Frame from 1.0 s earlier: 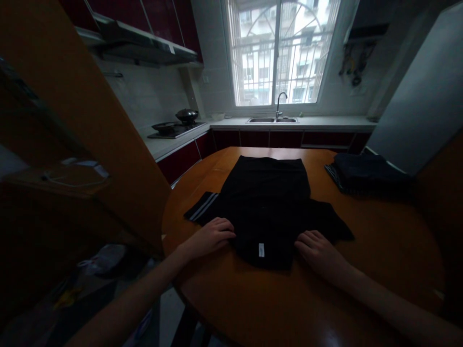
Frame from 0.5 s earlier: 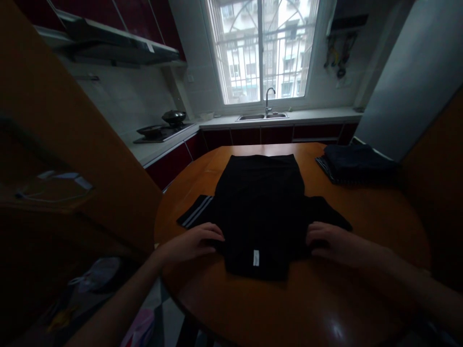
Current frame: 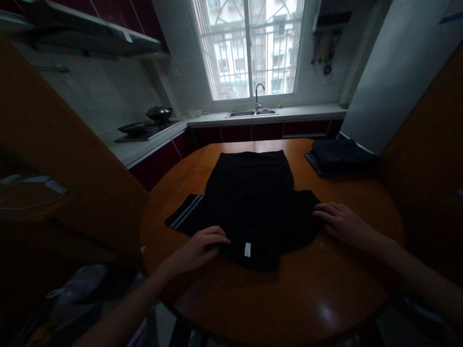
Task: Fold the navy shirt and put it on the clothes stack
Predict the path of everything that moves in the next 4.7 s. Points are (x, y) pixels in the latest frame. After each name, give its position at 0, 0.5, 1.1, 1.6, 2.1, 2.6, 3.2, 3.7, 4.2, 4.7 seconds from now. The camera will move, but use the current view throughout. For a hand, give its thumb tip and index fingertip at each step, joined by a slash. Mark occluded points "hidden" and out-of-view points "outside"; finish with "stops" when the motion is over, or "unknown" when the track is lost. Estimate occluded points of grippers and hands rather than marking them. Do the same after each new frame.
navy shirt with striped cuff: (250, 204) (254, 201) (256, 210) (256, 212) (257, 210) (257, 215) (262, 217) (261, 214) stops
left hand: (220, 246)/(232, 245) (224, 257)/(229, 254) (195, 236)/(202, 233) (188, 214)/(188, 206) (188, 214)/(187, 206) (211, 191)/(211, 187) (245, 165)/(242, 162) (241, 159)/(238, 156) (246, 161)/(245, 157) (255, 182)/(255, 174)
right hand: (327, 222)/(315, 218) (339, 209)/(335, 214) (314, 244)/(306, 249) (326, 206)/(327, 202) (337, 202)/(329, 192) (304, 184)/(301, 182) (276, 163)/(278, 158) (273, 157)/(275, 154) (272, 160)/(275, 155) (268, 179)/(265, 171)

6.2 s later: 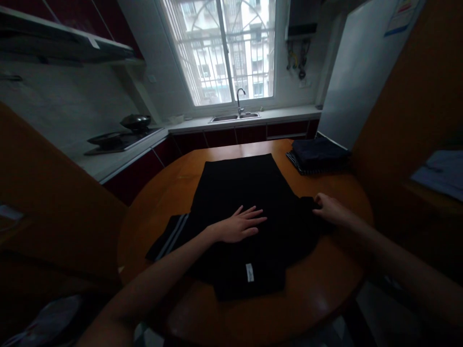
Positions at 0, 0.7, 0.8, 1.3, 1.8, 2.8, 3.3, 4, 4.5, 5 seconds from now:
left hand: (258, 232)/(268, 220) (230, 264)/(247, 243) (233, 285)/(247, 252) (227, 318)/(242, 262) (215, 313)/(236, 271) (223, 181)/(222, 176) (210, 168)/(208, 166) (205, 168)/(205, 165) (236, 168)/(234, 164) (232, 171)/(230, 167)
right hand: (314, 210)/(314, 205) (270, 258)/(253, 243) (268, 273)/(250, 249) (282, 306)/(256, 262) (289, 301)/(267, 279) (259, 177)/(265, 171) (265, 161)/(268, 160) (267, 156)/(267, 157) (244, 165)/(246, 160) (247, 166)/(250, 161)

